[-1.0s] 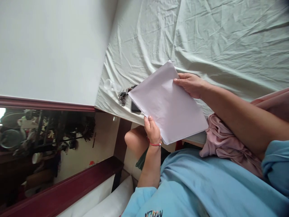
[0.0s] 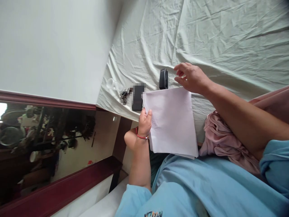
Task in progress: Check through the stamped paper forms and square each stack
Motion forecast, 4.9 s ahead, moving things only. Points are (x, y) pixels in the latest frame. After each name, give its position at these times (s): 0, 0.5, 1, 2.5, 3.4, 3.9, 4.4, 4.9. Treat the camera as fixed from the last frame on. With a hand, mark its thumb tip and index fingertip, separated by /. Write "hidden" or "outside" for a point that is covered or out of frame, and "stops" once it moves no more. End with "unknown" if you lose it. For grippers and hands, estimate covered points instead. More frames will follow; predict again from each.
stack of white paper forms: (171, 122) (182, 126) (183, 126) (183, 126) (183, 124) (184, 126) (184, 125) (186, 124)
left hand: (151, 108)/(151, 108) (160, 105)/(159, 113) (162, 106)/(163, 112) (162, 107)/(164, 112) (161, 107)/(161, 115) (161, 106)/(163, 112) (163, 108)/(163, 116) (164, 107)/(166, 112)
right hand: (172, 79)/(171, 73) (172, 91)/(172, 94) (169, 92)/(167, 96) (168, 89)/(169, 94) (169, 88)/(169, 92) (167, 90)/(163, 93) (164, 89)/(163, 90) (165, 87)/(165, 91)

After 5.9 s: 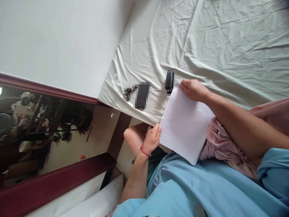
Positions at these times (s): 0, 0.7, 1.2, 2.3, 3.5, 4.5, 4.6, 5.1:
stack of white paper forms: (186, 123) (182, 125) (182, 123) (181, 128) (183, 123) (185, 124) (184, 124) (183, 127)
left hand: (162, 126)/(158, 133) (157, 126)/(159, 129) (155, 127)/(156, 130) (161, 101)/(163, 108) (166, 98)/(166, 101) (167, 96)/(166, 102) (165, 97)/(165, 103) (161, 102)/(160, 111)
right hand: (180, 85)/(183, 91) (168, 102)/(162, 102) (174, 91)/(168, 83) (173, 93)/(174, 98) (179, 88)/(180, 90) (177, 90)/(166, 88) (178, 88)/(168, 86) (181, 88)/(185, 94)

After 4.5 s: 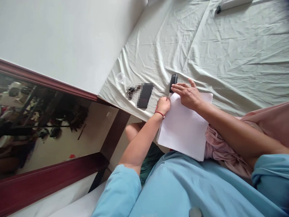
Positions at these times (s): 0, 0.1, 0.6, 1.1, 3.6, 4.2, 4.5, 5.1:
stack of white paper forms: (184, 125) (184, 125) (184, 128) (183, 123) (185, 102) (183, 104) (184, 102) (185, 106)
left hand: (169, 97)/(168, 103) (167, 99)/(167, 104) (164, 103)/(161, 112) (161, 103)/(160, 111) (157, 105)/(156, 102) stops
right hand: (180, 92)/(169, 90) (180, 90)/(171, 88) (183, 91)/(186, 97) (184, 92)/(185, 95) (198, 78)/(200, 75) (192, 83)/(194, 80) (198, 79)/(200, 76) (199, 78)/(201, 72)

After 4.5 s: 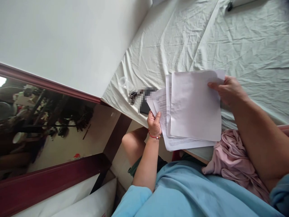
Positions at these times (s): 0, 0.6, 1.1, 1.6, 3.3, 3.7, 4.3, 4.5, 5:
stack of white paper forms: (190, 110) (190, 115) (189, 113) (189, 112) (191, 108) (186, 114) (186, 115) (188, 111) (188, 111)
right hand: (206, 86)/(208, 82) (207, 85)/(210, 78) (200, 90)/(201, 87) (201, 90)/(203, 86) (206, 85)/(209, 81) (195, 94)/(199, 89) (199, 90)/(200, 87) (206, 84)/(208, 82) (204, 85)/(207, 82)

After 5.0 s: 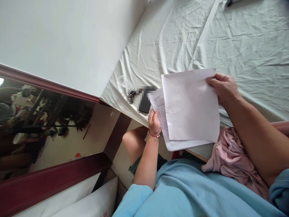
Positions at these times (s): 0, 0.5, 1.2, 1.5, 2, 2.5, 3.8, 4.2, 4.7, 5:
stack of white paper forms: (188, 110) (182, 115) (184, 121) (185, 122) (184, 119) (180, 127) (187, 139) stops
left hand: (157, 111)/(159, 109) (154, 109)/(159, 107) (162, 111)/(164, 109) (162, 109)/(163, 106) (160, 108)/(160, 106) (155, 112)/(157, 108) (150, 104)/(150, 104) (152, 99)/(142, 91) (153, 102)/(140, 96) (151, 105)/(149, 102)
right hand: (204, 83)/(206, 80) (192, 87)/(195, 89) (186, 92)/(174, 80) (182, 95)/(172, 90) (185, 83)/(181, 86) (169, 88)/(165, 87) (180, 102)/(182, 107) stops

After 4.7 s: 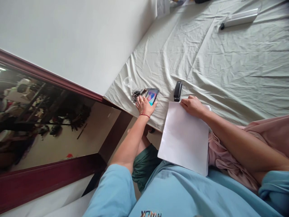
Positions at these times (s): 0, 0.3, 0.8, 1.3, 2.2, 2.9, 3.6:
left hand: (156, 102)/(144, 96) (154, 105)/(151, 102) (148, 105)/(145, 103) (151, 105)/(146, 101) (152, 105)/(146, 101) (152, 105)/(143, 99) (157, 112)/(153, 107)

